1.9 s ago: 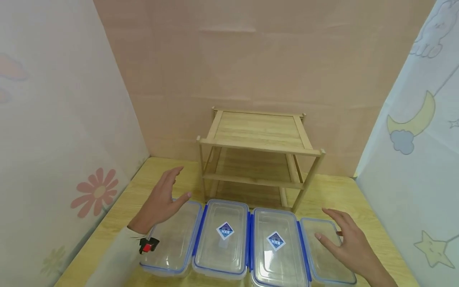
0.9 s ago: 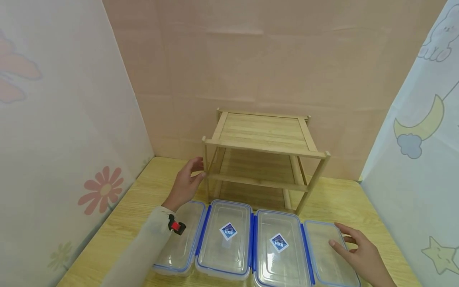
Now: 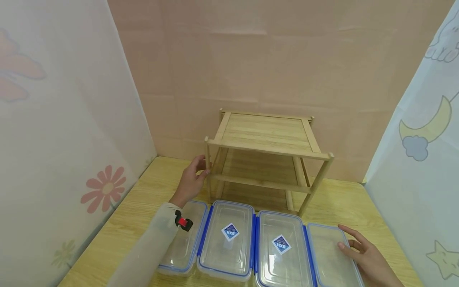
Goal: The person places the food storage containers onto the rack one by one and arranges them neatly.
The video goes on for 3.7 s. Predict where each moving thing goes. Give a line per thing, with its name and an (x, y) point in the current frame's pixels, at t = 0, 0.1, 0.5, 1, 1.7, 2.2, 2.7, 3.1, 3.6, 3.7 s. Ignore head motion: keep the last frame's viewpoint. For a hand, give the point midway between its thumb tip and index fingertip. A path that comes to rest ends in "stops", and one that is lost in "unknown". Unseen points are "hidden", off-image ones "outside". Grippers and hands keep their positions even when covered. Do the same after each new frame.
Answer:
small clear container with light blue rim: (334, 257) (334, 257) (338, 255) (342, 252) (344, 246) (337, 233) (325, 216) (316, 199) (295, 167) (290, 160)
right hand: (345, 236) (346, 236) (351, 235) (357, 230) (362, 220) (358, 205) (346, 187) (339, 169) (322, 141) (317, 137)

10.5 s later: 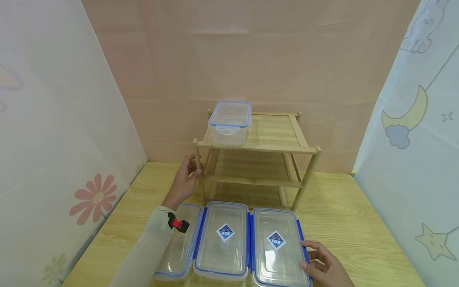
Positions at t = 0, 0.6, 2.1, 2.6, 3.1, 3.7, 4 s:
large clear container with blue clips and diamond label: (280, 249) (279, 249) (285, 244) (293, 236) (299, 226) (303, 212) (308, 203)
right hand: (304, 255) (305, 257) (313, 249) (324, 242) (331, 232) (341, 218) (348, 208)

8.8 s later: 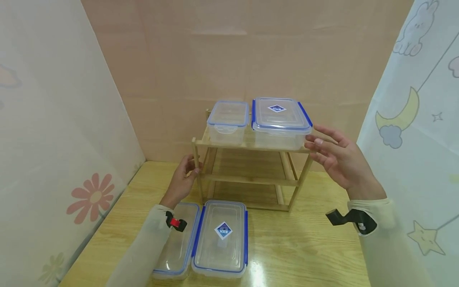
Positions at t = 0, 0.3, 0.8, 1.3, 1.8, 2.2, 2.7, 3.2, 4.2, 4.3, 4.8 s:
right hand: (321, 134) (318, 148) (298, 174) (275, 199) (260, 221) (252, 235) (246, 244) (245, 246) (244, 250) (244, 249) (248, 248)

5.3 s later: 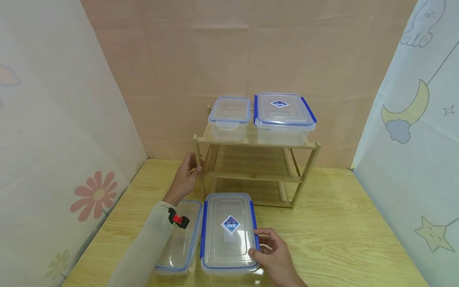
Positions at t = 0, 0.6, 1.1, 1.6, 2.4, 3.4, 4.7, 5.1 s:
large clear container with blue clips and diamond label: (229, 233) (233, 227) (233, 224) (235, 216) (233, 193) (233, 176) (229, 167) (229, 165)
right hand: (255, 247) (259, 243) (260, 239) (263, 231) (261, 206) (258, 183) (256, 172) (253, 171)

